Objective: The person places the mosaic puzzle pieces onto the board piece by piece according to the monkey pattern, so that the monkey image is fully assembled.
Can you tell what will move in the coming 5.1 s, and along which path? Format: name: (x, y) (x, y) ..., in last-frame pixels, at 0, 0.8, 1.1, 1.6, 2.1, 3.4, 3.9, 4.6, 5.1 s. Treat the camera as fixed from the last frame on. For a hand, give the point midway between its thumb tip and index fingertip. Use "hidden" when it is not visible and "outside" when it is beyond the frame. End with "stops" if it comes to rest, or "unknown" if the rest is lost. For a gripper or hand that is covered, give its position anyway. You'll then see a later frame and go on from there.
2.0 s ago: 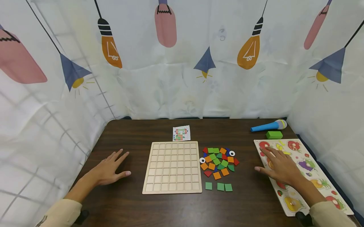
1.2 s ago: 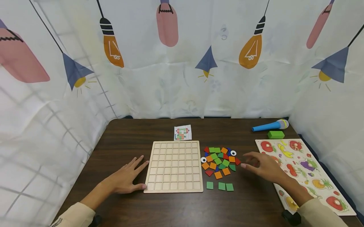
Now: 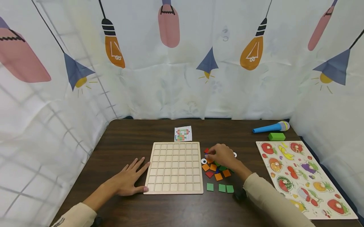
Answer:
blue semicircle tile: (206, 156) (206, 156) (206, 156) (206, 156) (205, 156) (205, 156) (202, 157) (195, 157) (196, 158)
right hand: (201, 157) (200, 156) (199, 158) (198, 158) (199, 159) (198, 157) (195, 158) (189, 159) (191, 159)

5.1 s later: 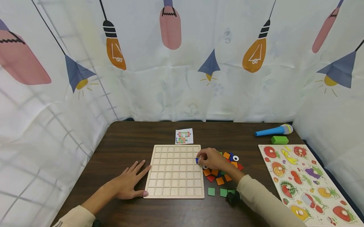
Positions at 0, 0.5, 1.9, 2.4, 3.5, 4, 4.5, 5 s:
orange square tile: (211, 165) (211, 165) (211, 165) (211, 165) (210, 166) (212, 164) (212, 162) (205, 159)
right hand: (192, 162) (192, 163) (209, 156) (205, 167) (203, 167) (203, 166) (203, 164) (197, 162)

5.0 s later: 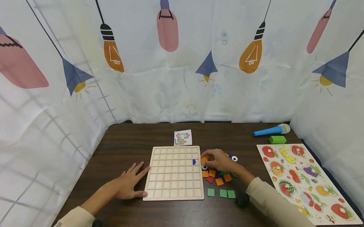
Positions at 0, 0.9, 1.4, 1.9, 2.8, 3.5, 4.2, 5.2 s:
orange square tile: (204, 160) (194, 159) (189, 161) stops
right hand: (196, 163) (186, 161) (183, 164) (183, 164) (191, 159) (219, 163) (201, 155) (199, 156)

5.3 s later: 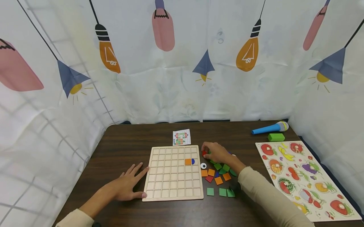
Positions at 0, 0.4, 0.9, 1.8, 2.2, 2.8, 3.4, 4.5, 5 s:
red quarter-circle tile: (205, 153) (204, 150) (197, 151) (187, 156) stops
right hand: (197, 156) (195, 153) (190, 152) (181, 156) (182, 158) (182, 156) (196, 156) (232, 168) (233, 167)

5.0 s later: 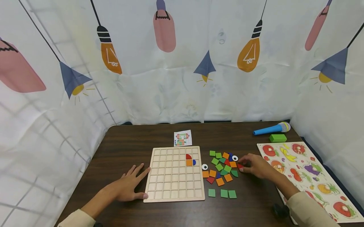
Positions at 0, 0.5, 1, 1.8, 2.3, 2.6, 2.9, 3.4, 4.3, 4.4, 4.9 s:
red quarter-circle tile: (240, 166) (241, 167) (241, 166) (215, 163) (203, 164) (195, 164) (192, 169) (190, 169) stops
right hand: (235, 168) (234, 170) (232, 170) (209, 165) (195, 168) (188, 166) (185, 170) (184, 171) (186, 170) (185, 171) (188, 167)

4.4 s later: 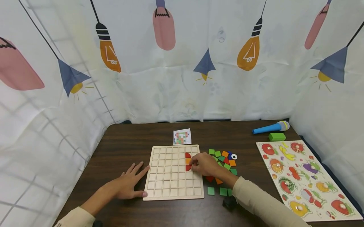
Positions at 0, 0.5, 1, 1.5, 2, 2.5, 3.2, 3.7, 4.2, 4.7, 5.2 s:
green square tile: (230, 192) (230, 192) (230, 192) (230, 192) (231, 192) (231, 193) (227, 188) (211, 175) (197, 168) (188, 167) (184, 167)
right hand: (185, 169) (187, 166) (205, 163) (222, 183) (226, 196) (223, 196) (217, 191) (202, 178) (190, 171) (180, 170) (176, 170)

